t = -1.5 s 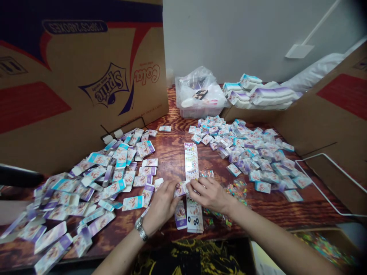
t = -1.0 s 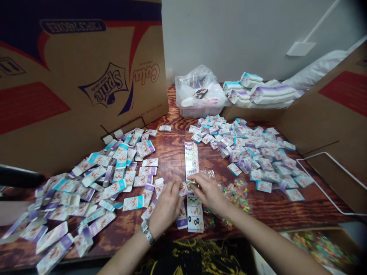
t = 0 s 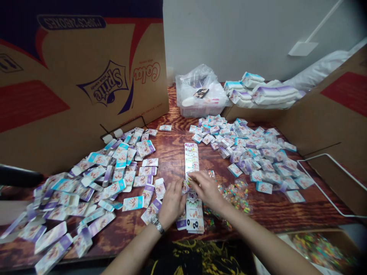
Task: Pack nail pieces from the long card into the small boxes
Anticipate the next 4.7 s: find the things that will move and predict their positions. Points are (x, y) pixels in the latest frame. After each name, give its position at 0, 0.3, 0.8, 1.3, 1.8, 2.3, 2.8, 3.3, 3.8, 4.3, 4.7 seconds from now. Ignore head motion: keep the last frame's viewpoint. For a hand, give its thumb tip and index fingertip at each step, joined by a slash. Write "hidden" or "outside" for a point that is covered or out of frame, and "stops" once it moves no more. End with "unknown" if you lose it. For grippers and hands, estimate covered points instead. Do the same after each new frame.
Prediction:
long card of nail pieces: (192, 168) (192, 168) (192, 168) (192, 168) (192, 168) (192, 168) (192, 168) (191, 186) (186, 193) (191, 194) (187, 195)
left hand: (183, 193)/(186, 179) (182, 193)/(186, 178) (182, 193)/(185, 176) (183, 195)/(190, 181) (183, 195)/(185, 178) (186, 196)/(183, 176) (186, 202)/(188, 189) (189, 201)/(188, 181) (183, 184)/(184, 187) (187, 192)/(190, 186) (186, 194)/(184, 186)
right hand: (192, 181)/(187, 176) (190, 180)/(189, 175) (194, 189)/(188, 184) (192, 185)/(191, 179) (190, 185)/(187, 183) (189, 196)/(185, 182) (213, 164)/(213, 157) (193, 182)/(188, 178) (193, 200)/(187, 200) (190, 187)/(187, 178) (191, 203)/(184, 200)

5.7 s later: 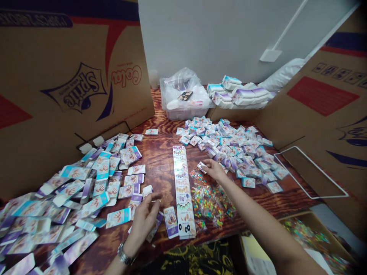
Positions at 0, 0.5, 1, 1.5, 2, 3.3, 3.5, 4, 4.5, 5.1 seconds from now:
small purple and white box: (147, 192) (146, 191) (157, 186) (165, 193) (164, 200) (166, 197) stops
long card of nail pieces: (201, 166) (197, 167) (201, 164) (184, 178) (172, 193) hidden hidden hidden hidden hidden
left hand: (159, 200)/(160, 196) (158, 196)/(154, 191) (160, 193)/(161, 186) (167, 198)/(168, 184) (172, 203)/(167, 183) (166, 201)/(171, 185) (166, 202)/(170, 186) (168, 202)/(172, 185) (170, 200)/(174, 186) (167, 200)/(170, 184)
right hand: (201, 165)/(201, 163) (199, 167)/(200, 167) (200, 163)/(202, 165) (185, 178)/(183, 179) (179, 195)/(176, 193) (173, 191)/(172, 188) (175, 193)/(170, 191) (174, 192)/(170, 193) (178, 193)/(173, 191) (175, 191)/(172, 187)

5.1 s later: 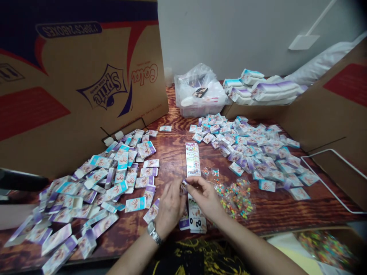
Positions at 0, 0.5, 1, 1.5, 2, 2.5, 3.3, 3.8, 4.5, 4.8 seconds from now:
long card of nail pieces: (193, 168) (193, 168) (193, 168) (193, 168) (193, 168) (191, 185) (184, 189) (184, 187) (215, 170) (213, 167)
left hand: (181, 194)/(184, 178) (181, 192)/(181, 174) (183, 193)/(182, 175) (182, 193)/(182, 175) (192, 202)/(195, 190) (192, 201)/(192, 184) (186, 186)/(188, 184) (186, 188)/(187, 186) (171, 186)/(171, 181) (150, 187)/(148, 184)
right hand: (188, 185)/(185, 182) (190, 192)/(183, 180) (191, 190)/(189, 177) (187, 196)/(186, 181) (226, 157)/(222, 152) (194, 181)/(189, 178) (191, 192)/(186, 192) (190, 195)/(184, 191) (216, 172)/(219, 172) (216, 169)/(217, 168)

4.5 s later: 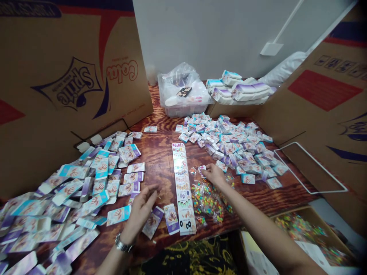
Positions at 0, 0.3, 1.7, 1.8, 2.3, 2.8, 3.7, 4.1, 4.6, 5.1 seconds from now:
small purple and white box: (134, 200) (134, 201) (162, 202) (163, 202) (164, 200) (169, 199) (170, 194) (170, 193) (170, 194) (170, 198)
long card of nail pieces: (202, 170) (201, 167) (170, 188) (170, 188) hidden hidden hidden hidden hidden hidden
left hand: (158, 190)/(159, 185) (136, 193)/(134, 190) (163, 187)/(174, 196) (164, 186)/(173, 195) (161, 185)/(169, 187) (175, 206)/(172, 185) (171, 200)/(169, 181) (170, 199)/(172, 183) (169, 201)/(172, 186) (169, 198)/(165, 179)
right hand: (204, 170)/(206, 170) (204, 168)/(205, 167) (179, 198)/(171, 199) (178, 195)/(170, 196) (181, 191)/(170, 188) (179, 194)/(171, 190) (177, 188)/(175, 183) (179, 197)/(170, 192) (175, 191)/(171, 188) (176, 197)/(165, 188)

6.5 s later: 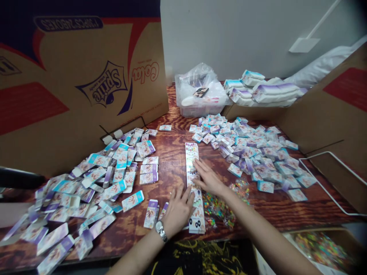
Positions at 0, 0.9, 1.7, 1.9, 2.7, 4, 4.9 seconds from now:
small purple and white box: (183, 219) (183, 219) (183, 219) (183, 219) (183, 219) (174, 198) (178, 197)
long card of nail pieces: (194, 187) (188, 192) (184, 193) (187, 193) (211, 176) (211, 171) (195, 180)
clear packet of colorful beads: hidden hidden hidden hidden hidden (211, 175) (195, 181)
left hand: (194, 207)/(196, 194) (184, 184)/(186, 187) (186, 191)/(187, 187) (187, 195)/(188, 188) (176, 206)/(178, 198) (172, 189)/(175, 187) (172, 189)/(181, 194)
right hand: (194, 180)/(193, 163) (197, 188)/(192, 187) (188, 195)/(183, 191) (190, 201)/(183, 196) (212, 177)/(209, 173) (211, 171)/(210, 170) (200, 180)/(194, 177)

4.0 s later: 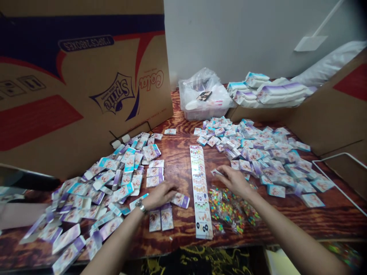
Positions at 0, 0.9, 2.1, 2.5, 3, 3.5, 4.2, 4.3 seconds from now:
small purple and white box: (179, 199) (182, 196) (183, 189) (184, 192) (186, 192) (187, 190) (190, 192) (188, 193)
long card of nail pieces: (216, 173) (199, 180) hidden hidden hidden hidden hidden hidden
clear packet of colorful beads: (217, 177) (201, 183) (188, 183) (187, 186) (188, 188) hidden hidden hidden
left hand: (177, 192)/(181, 190) (177, 191)/(187, 197) (184, 199)/(183, 183) (181, 199)/(185, 187) (182, 200)/(187, 186) (181, 198)/(188, 184) (187, 201)/(191, 188) (185, 199)/(190, 186)
right hand: (217, 174)/(216, 173) (206, 182)/(199, 179) (191, 185)/(188, 179) (188, 187)/(188, 179) (191, 190)/(189, 187) (188, 189)/(190, 187) (193, 190)/(190, 182) (192, 191)/(188, 186)

